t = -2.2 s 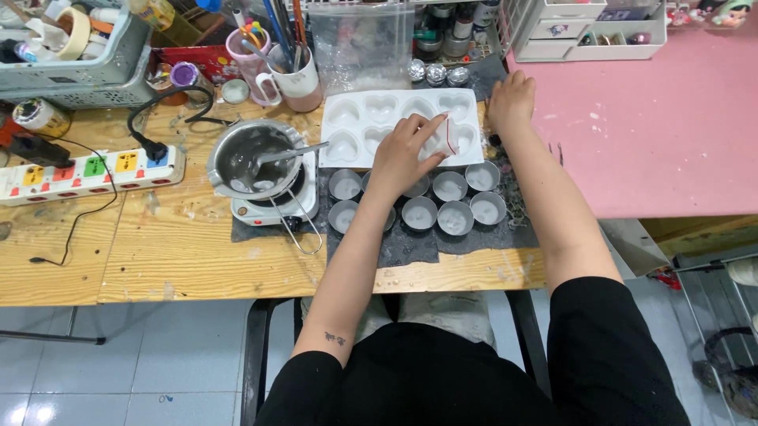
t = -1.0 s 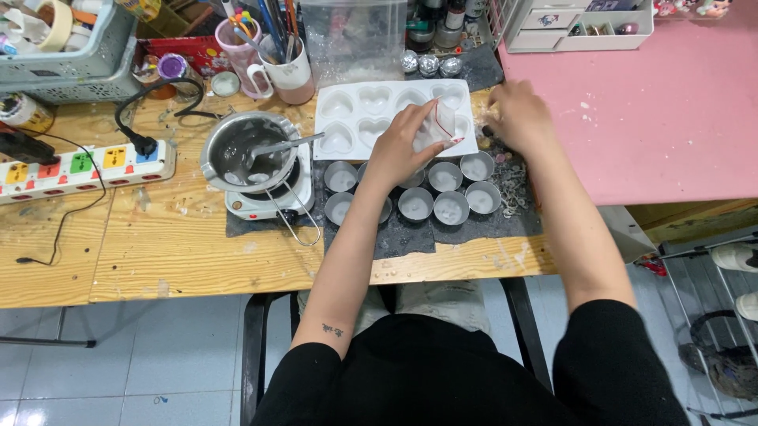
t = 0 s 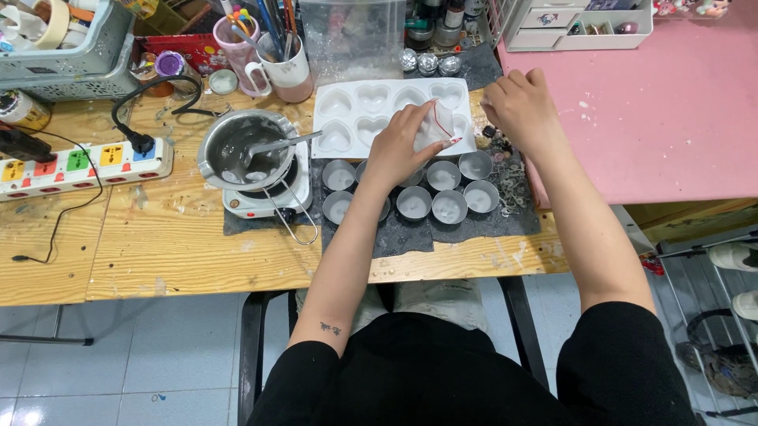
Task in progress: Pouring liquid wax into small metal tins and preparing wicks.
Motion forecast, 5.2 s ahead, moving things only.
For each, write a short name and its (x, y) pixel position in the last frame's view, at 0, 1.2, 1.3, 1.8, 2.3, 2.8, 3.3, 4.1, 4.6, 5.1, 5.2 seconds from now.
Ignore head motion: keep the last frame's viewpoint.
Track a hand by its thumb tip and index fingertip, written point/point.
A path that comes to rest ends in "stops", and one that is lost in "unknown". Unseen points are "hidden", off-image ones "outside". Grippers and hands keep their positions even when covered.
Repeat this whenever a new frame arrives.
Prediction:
small clear zip bag with red seal: (434, 127) (435, 131) (435, 132) (439, 140) (440, 138) (439, 139) (450, 142) stops
left hand: (443, 147)/(432, 99) (445, 156)/(439, 102) (446, 156)/(440, 102) (446, 163)/(445, 110) (447, 160)/(442, 109) (448, 161)/(443, 108) (452, 164)/(448, 110) stops
right hand: (487, 105)/(493, 98) (477, 139)/(489, 134) (478, 139)/(493, 135) (458, 128)/(460, 123) (503, 137)/(521, 129) (492, 163)/(498, 151) (493, 159)/(497, 147) (490, 129)/(495, 114) (498, 121)/(507, 113) (495, 159)/(506, 150) (494, 158)/(504, 148)

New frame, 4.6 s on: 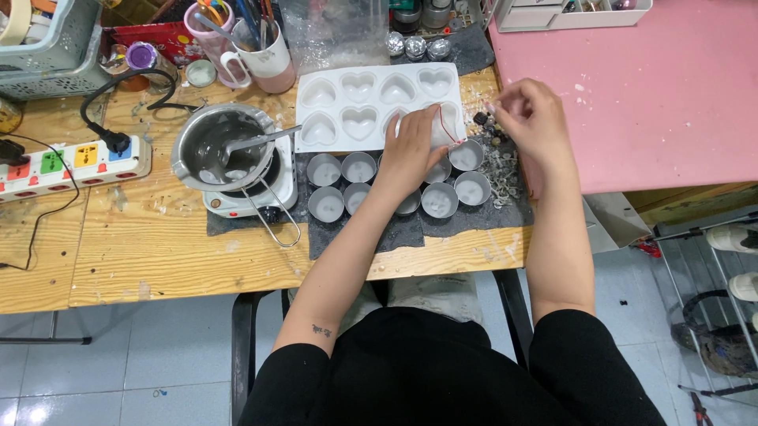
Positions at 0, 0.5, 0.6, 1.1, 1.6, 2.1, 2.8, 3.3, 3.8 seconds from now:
left hand: (446, 151)/(434, 105) (447, 155)/(438, 104) (447, 155)/(438, 104) (448, 154)/(438, 105) (449, 155)/(442, 108) stops
right hand: (495, 110)/(505, 101) (492, 148)/(503, 139) (491, 147)/(501, 137) (491, 146)/(511, 133) (485, 145)/(499, 132) (483, 118)/(486, 115) (482, 130)/(488, 106) (482, 114)/(484, 100) (482, 115)/(488, 107)

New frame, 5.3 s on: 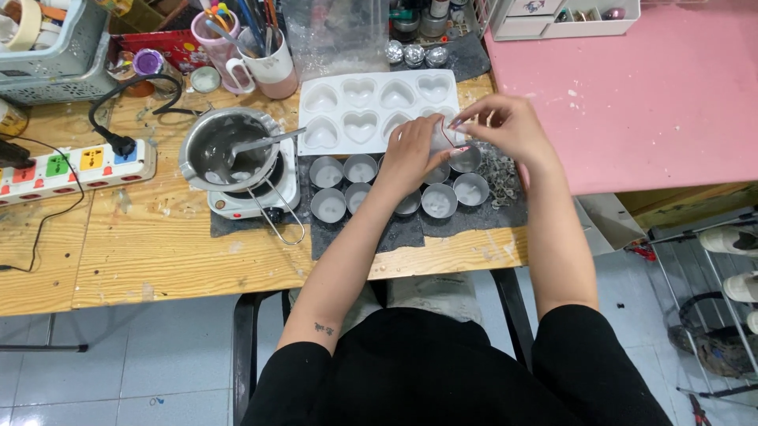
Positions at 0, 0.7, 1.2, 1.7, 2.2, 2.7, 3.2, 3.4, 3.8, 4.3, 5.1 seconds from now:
right hand: (466, 129)/(463, 118) (470, 113)/(483, 106) (472, 128)/(462, 115) (473, 138)/(484, 129) (490, 126)/(497, 122) (476, 138)/(483, 134) (473, 139)/(482, 138) (493, 136)/(501, 138) (482, 137)/(502, 119) (477, 127)/(487, 124) (477, 126)/(484, 120)

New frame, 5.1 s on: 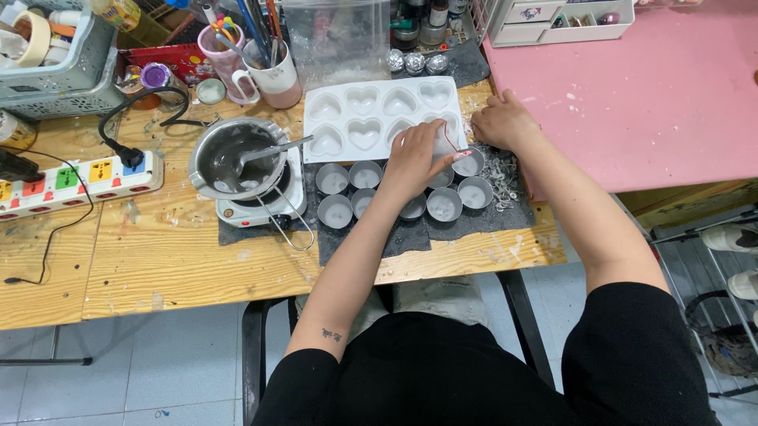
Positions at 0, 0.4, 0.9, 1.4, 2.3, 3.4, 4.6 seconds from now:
small clear zip bag with red seal: (447, 141) (447, 139) (446, 138) (446, 138) (445, 140) (431, 128) (433, 121)
small round metal tin: (468, 162) (468, 162) (468, 162) (468, 162) (468, 162) (469, 165) (248, 163)
left hand: (459, 158)/(442, 122) (455, 155)/(440, 119) (453, 155)/(438, 120) (454, 154)/(437, 118) (454, 157)/(437, 121) (441, 139)/(419, 111) (437, 140)/(420, 108)
right hand: (477, 131)/(483, 125) (455, 113)/(462, 116) (480, 134)/(496, 128) (468, 105)/(482, 106) (479, 127)/(497, 121) (472, 152)/(478, 152) (253, 143)/(262, 139)

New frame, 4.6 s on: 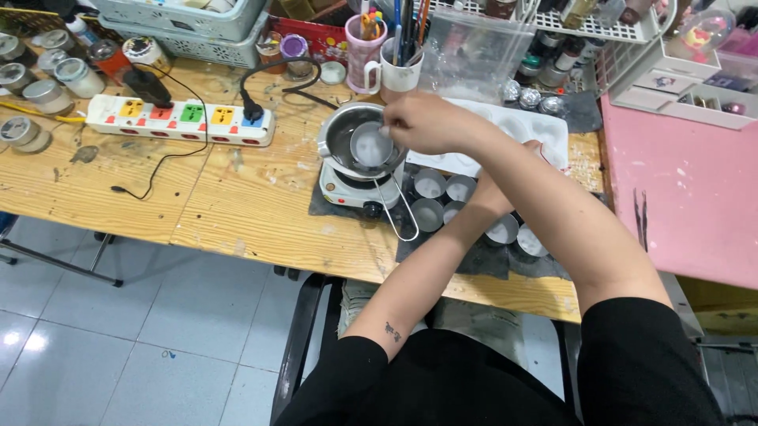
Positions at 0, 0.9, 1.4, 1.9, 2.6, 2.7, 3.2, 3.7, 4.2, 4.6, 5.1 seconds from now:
small clear zip bag with red seal: (547, 157) (543, 165) (541, 170) stops
small round metal tin: (372, 146) (354, 140) stops
left hand: (546, 177)/(536, 141) (551, 178)/(537, 148) (547, 183)/(535, 150) (546, 192)/(543, 155) stops
right hand: (386, 129)/(392, 127) (561, 132)/(578, 132) (578, 198)/(604, 190) (588, 168)/(593, 169) (569, 168)/(580, 170) (575, 159)/(584, 163) (628, 137)/(637, 137) (581, 171)/(584, 167) (583, 183)/(582, 180) (565, 175)/(580, 170) (575, 150)/(566, 146)

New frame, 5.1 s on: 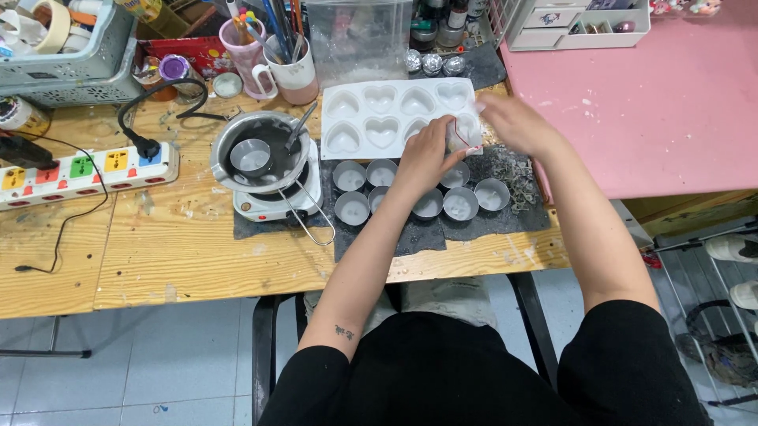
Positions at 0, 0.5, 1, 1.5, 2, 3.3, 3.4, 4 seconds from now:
small clear zip bag with red seal: (458, 135) (454, 124) (459, 148) (457, 150) (454, 156) (454, 129) (513, 80) (494, 122)
left hand: (465, 153)/(451, 118) (471, 143)/(446, 99) (457, 120)/(454, 123) (454, 124)/(454, 131) (454, 129)/(456, 132) (431, 117)/(447, 111) (448, 129)/(447, 106) (443, 152)/(447, 138)
right hand: (478, 107)/(471, 105) (460, 126)/(466, 128) (481, 120)/(475, 133) (466, 128)/(461, 133) (462, 131)/(462, 141) (455, 150)/(454, 139) (507, 99)/(503, 95) (508, 112)/(520, 99)

